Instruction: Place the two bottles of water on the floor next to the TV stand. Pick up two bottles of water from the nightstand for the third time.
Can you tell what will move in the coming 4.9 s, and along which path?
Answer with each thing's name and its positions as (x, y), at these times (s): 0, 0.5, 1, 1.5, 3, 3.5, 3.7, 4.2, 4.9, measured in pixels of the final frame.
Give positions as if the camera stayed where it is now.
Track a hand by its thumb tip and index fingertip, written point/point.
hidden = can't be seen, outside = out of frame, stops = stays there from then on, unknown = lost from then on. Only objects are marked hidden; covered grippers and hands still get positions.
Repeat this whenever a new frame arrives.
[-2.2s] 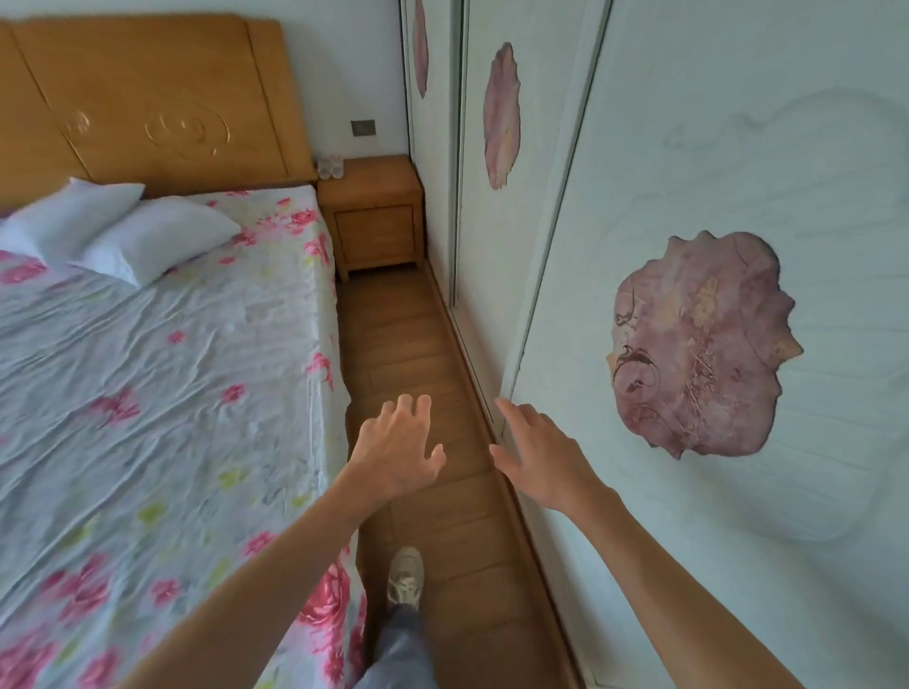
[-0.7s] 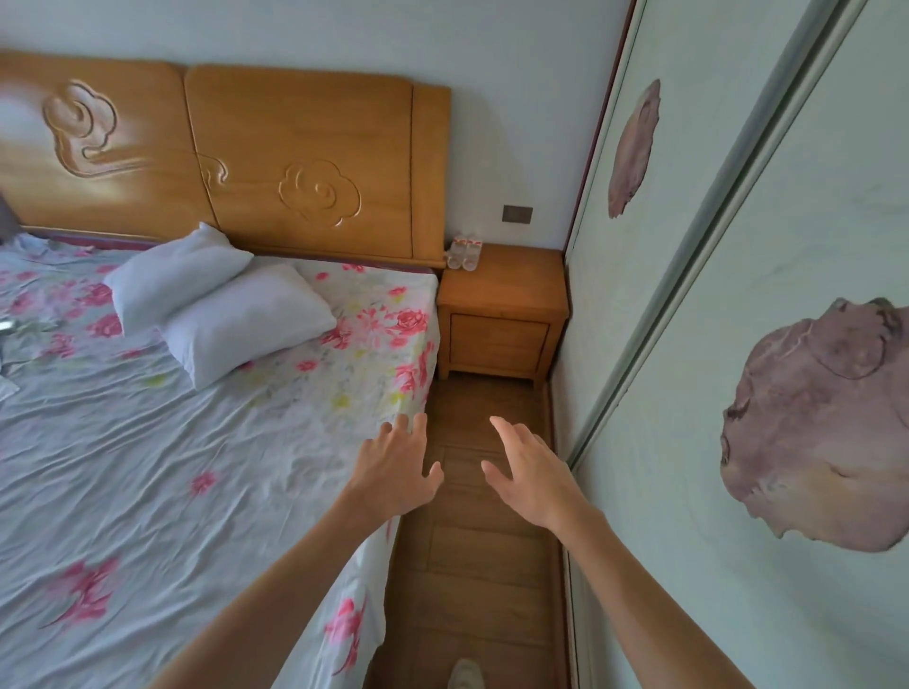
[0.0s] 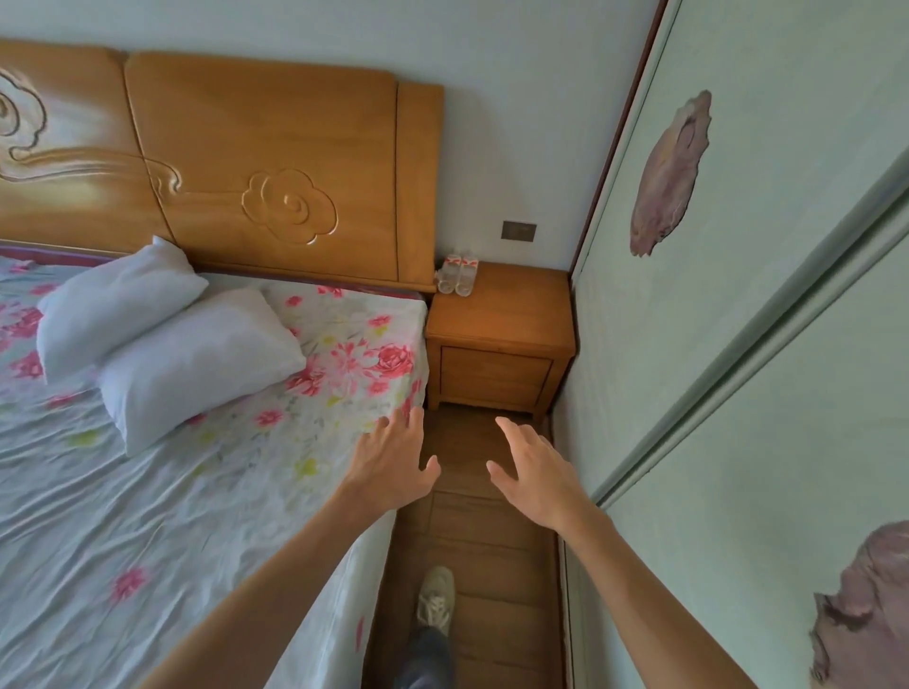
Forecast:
clear water bottle with white cap and red-white label: (449, 274) (449, 274) (449, 274) (449, 274) (449, 274) (451, 273) (451, 276) (455, 273) (467, 222)
clear water bottle with white cap and red-white label: (466, 276) (466, 276) (466, 276) (466, 276) (466, 276) (470, 275) (471, 277) (477, 275) (489, 222)
left hand: (444, 449)/(422, 401) (444, 336)/(430, 302) (451, 286)/(437, 267) (459, 256)/(446, 245) (470, 267)/(451, 245) (470, 275)/(445, 259) (468, 275)/(444, 264) (472, 268)/(449, 259) (482, 211)/(457, 207)
right hand: (485, 456)/(498, 408) (475, 336)/(487, 305) (477, 282)/(486, 260) (489, 238)/(494, 226) (464, 263)/(474, 257) (457, 269)/(484, 262) (459, 270)/(484, 264) (466, 266)/(485, 265) (476, 214)/(495, 209)

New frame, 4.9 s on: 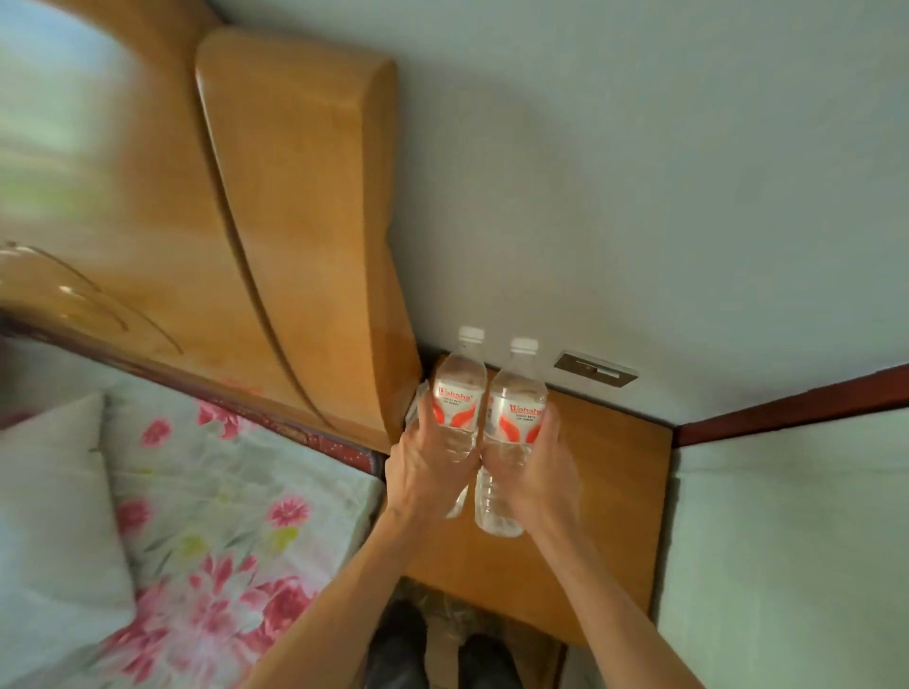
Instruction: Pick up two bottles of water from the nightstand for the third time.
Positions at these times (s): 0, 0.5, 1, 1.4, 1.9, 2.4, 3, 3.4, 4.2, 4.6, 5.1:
clear water bottle with white cap and red-white label: (456, 419) (343, 481) outside outside hidden hidden hidden hidden hidden hidden hidden
clear water bottle with white cap and red-white label: (511, 433) (441, 472) (186, 635) outside hidden hidden hidden hidden hidden hidden hidden
left hand: (492, 431)/(434, 386) (375, 509)/(296, 462) outside outside unknown
right hand: (473, 440)/(533, 400) (395, 516)/(454, 413) outside/(121, 584) outside unknown

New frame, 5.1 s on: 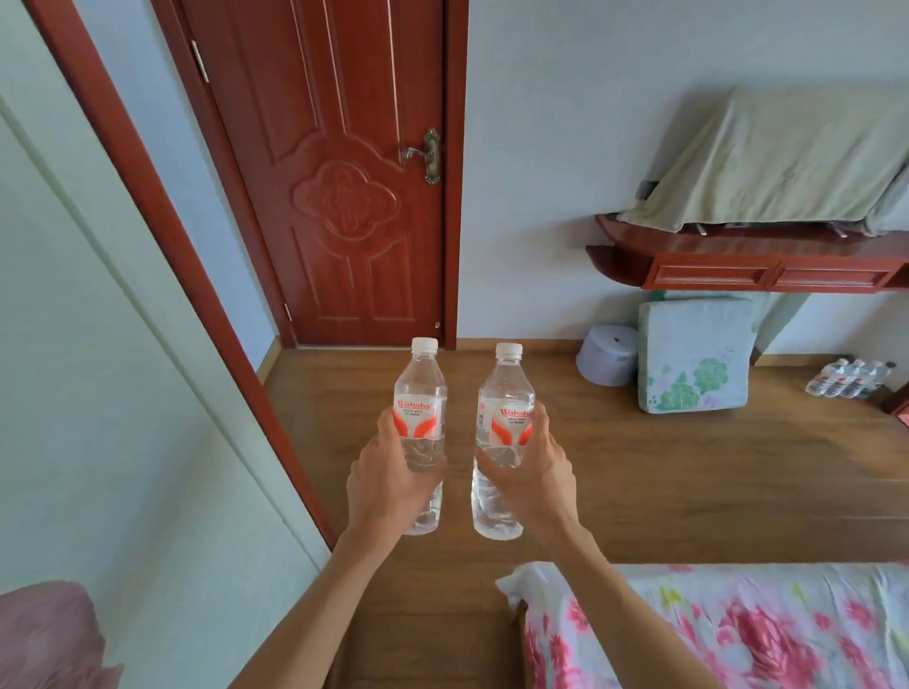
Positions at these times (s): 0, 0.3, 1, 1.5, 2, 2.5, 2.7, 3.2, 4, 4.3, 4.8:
clear water bottle with white cap and red-white label: (418, 433) (422, 371) (449, 273) (521, 258) (634, 253) (719, 257) (756, 257) (848, 254) outside outside outside
clear water bottle with white cap and red-white label: (503, 439) (501, 377) (500, 287) (568, 270) (685, 269) (775, 267) (805, 274) (890, 273) outside outside outside
left hand: (453, 448)/(404, 410) (452, 383)/(411, 356) (469, 282)/(445, 269) (533, 273)/(518, 250) (645, 267)/(633, 245) (726, 271)/(717, 247) (766, 272)/(755, 250) (861, 267)/(850, 247) outside outside outside
right hand: (476, 444)/(529, 397) (479, 380)/(522, 341) (482, 285)/(518, 269) (550, 267)/(591, 259) (665, 266)/(713, 260) (756, 253)/(805, 265) (784, 265)/(835, 271) (868, 263)/outside outside outside outside

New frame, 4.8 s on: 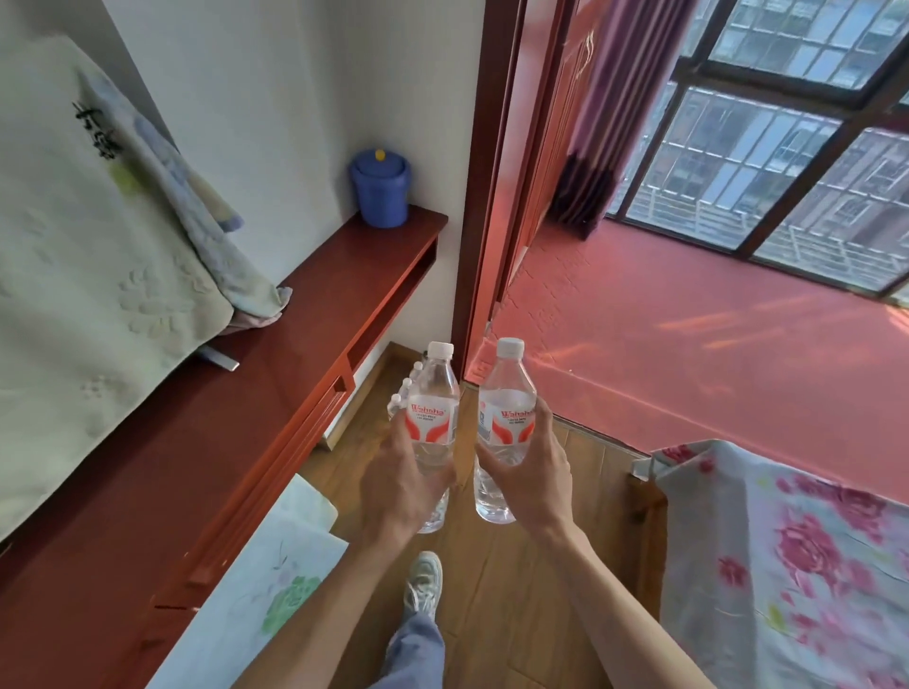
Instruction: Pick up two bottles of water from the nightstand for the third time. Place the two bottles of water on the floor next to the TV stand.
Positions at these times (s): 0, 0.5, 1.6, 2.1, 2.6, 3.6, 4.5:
clear water bottle with white cap and red-white label: (430, 433) (427, 330) (428, 316) (432, 396) (408, 449) (373, 446) (375, 444)
clear water bottle with white cap and red-white label: (504, 429) (486, 328) (465, 295) (456, 372) (429, 422) (388, 427) (384, 429)
left hand: (466, 455)/(411, 405) (451, 351)/(412, 321) (454, 333)/(417, 327) (448, 401)/(421, 399) (422, 444)/(398, 452) (382, 442)/(368, 452) (392, 448)/(369, 458)
right hand: (471, 441)/(531, 389) (459, 337)/(509, 303) (460, 318)/(465, 284) (459, 397)/(459, 369) (430, 441)/(433, 419) (385, 441)/(394, 425) (391, 446)/(394, 427)

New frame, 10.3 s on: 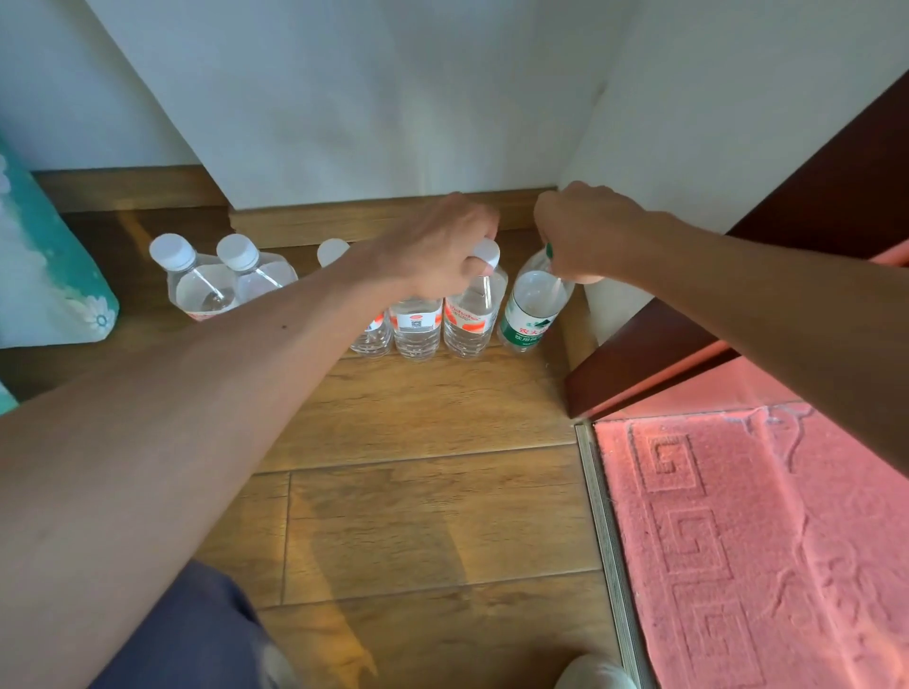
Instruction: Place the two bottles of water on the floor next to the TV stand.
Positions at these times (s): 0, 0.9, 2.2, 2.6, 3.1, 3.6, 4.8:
clear water bottle with white cap and red-white label: (472, 301) (472, 309) (478, 296) (474, 290) (477, 294) (478, 295) (491, 227)
water bottle with green cap and green label: (535, 300) (524, 299) (529, 300) (528, 298) (527, 294) (530, 282) (538, 229)
left hand: (486, 260)/(480, 246) (489, 259)/(476, 254) (494, 252)/(466, 247) (478, 259)/(476, 234) (472, 251)/(498, 234) (504, 258)/(476, 234) (494, 179)/(495, 157)
right hand: (556, 255)/(553, 232) (533, 259)/(527, 239) (548, 256)/(539, 231) (549, 256)/(540, 244) (551, 246)/(530, 235) (543, 243)/(535, 215) (558, 174)/(548, 135)

